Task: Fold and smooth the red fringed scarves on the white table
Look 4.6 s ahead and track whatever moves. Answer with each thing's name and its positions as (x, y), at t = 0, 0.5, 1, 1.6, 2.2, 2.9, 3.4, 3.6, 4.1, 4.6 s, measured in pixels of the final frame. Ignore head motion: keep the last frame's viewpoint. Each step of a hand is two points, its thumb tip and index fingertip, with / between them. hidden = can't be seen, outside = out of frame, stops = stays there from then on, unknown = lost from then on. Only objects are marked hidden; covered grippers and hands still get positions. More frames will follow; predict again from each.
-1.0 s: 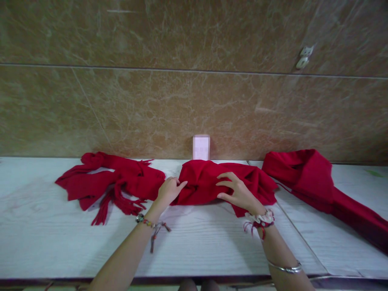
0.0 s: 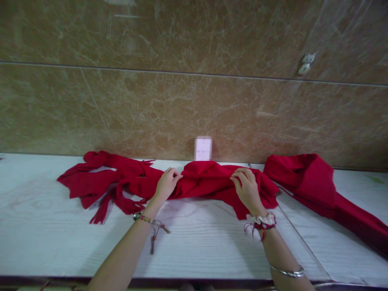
red fringed scarf: (206, 181) (207, 182) (204, 183) (203, 186) (200, 190) (200, 184) (203, 184) (204, 183) (203, 182) (209, 184)
left hand: (178, 174)/(177, 178) (171, 176)/(171, 178) (183, 188)/(187, 177) (177, 171)/(178, 160) (184, 194)/(190, 184) (165, 170)/(168, 167) (165, 174)/(168, 170) (183, 185)/(186, 179) (180, 178)/(184, 175) (164, 173)/(167, 167)
right hand: (233, 176)/(231, 178) (246, 176)/(240, 172) (217, 187)/(210, 181) (229, 163)/(227, 164) (213, 192)/(208, 187) (228, 174)/(224, 176) (239, 173)/(234, 173) (221, 180)/(216, 177) (220, 179)/(216, 182) (243, 171)/(240, 172)

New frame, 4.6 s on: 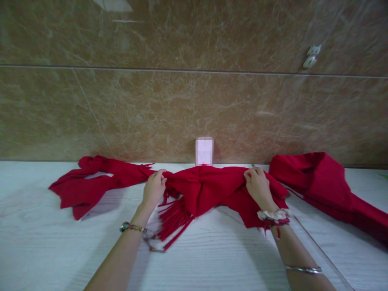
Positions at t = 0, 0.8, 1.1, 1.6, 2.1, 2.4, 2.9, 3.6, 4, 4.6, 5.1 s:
red fringed scarf: (212, 188) (209, 189) (208, 189) (214, 186) (215, 194) (217, 194) (207, 205) (207, 203) (177, 188) (173, 199) (176, 201)
left hand: (163, 177)/(167, 171) (184, 186)/(192, 174) (181, 183)/(188, 171) (157, 174)/(163, 164) (192, 199)/(193, 179) (193, 201)/(193, 182) (194, 197)/(192, 175) (196, 205)/(201, 186) (138, 168)/(147, 163) (163, 202)/(169, 192) (176, 178)/(178, 174)
right hand: (249, 173)/(245, 174) (214, 195)/(212, 198) (215, 195)/(212, 195) (249, 171)/(241, 170) (230, 176)/(226, 174) (238, 183)/(242, 176) (222, 190)/(213, 185) (246, 179)/(241, 179) (237, 179)/(234, 177) (219, 198)/(215, 189) (224, 193)/(223, 187)

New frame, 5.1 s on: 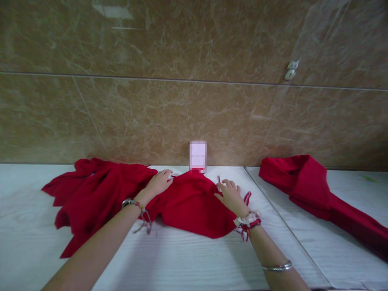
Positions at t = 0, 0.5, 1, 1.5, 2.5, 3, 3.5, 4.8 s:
red fringed scarf: (170, 202) (177, 206) (177, 214) (177, 215) (171, 209) (172, 201) (185, 214) (182, 214)
left hand: (171, 179)/(173, 176) (179, 187)/(186, 186) (195, 196)/(195, 192) (186, 210)/(182, 202) (182, 186)/(183, 188) (175, 167)/(176, 170) (184, 174)/(189, 171) (190, 192)/(193, 184)
right hand: (216, 193)/(215, 188) (217, 189)/(211, 184) (215, 196)/(211, 198) (212, 197)/(204, 196) (215, 188)/(212, 189) (237, 181)/(245, 183) (225, 175)/(224, 170) (241, 204)/(238, 200)

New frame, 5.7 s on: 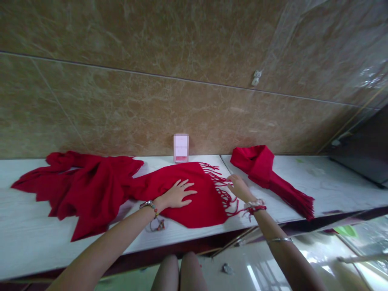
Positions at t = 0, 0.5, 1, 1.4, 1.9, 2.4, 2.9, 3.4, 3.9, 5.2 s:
right hand: (228, 186)/(224, 184) (231, 189)/(227, 190) (241, 192)/(236, 194) (234, 200)/(228, 200) (209, 182)/(203, 178) (216, 179)/(211, 176) (215, 179)/(213, 173) (215, 180)/(217, 173) (206, 190)/(204, 181) (230, 208)/(224, 210)

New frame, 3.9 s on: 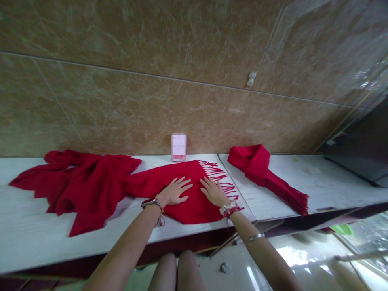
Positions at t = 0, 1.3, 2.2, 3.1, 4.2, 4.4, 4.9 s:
right hand: (204, 188)/(201, 180) (226, 206)/(221, 207) (230, 203)/(224, 202) (225, 209)/(221, 209) (237, 196)/(231, 195) (227, 199)/(223, 200) (212, 200)/(208, 188)

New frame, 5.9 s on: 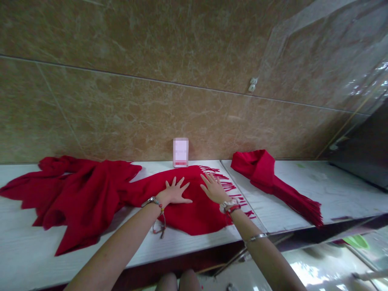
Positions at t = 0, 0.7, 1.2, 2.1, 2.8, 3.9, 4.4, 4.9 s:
red fringed scarf: (169, 192) (156, 195) (147, 197) (150, 211) (153, 209) stops
left hand: (193, 203)/(189, 183) (92, 197)/(104, 177) (34, 163)/(57, 146) (124, 219)/(133, 218) (162, 195)/(167, 187) (159, 184)/(158, 175) (153, 172)/(157, 168) (147, 169)/(148, 166)
right hand: (201, 187)/(200, 177) (199, 187)/(198, 180) (205, 186)/(203, 179) (201, 194)/(200, 184) (193, 174)/(190, 173) (186, 178)/(186, 171) stops

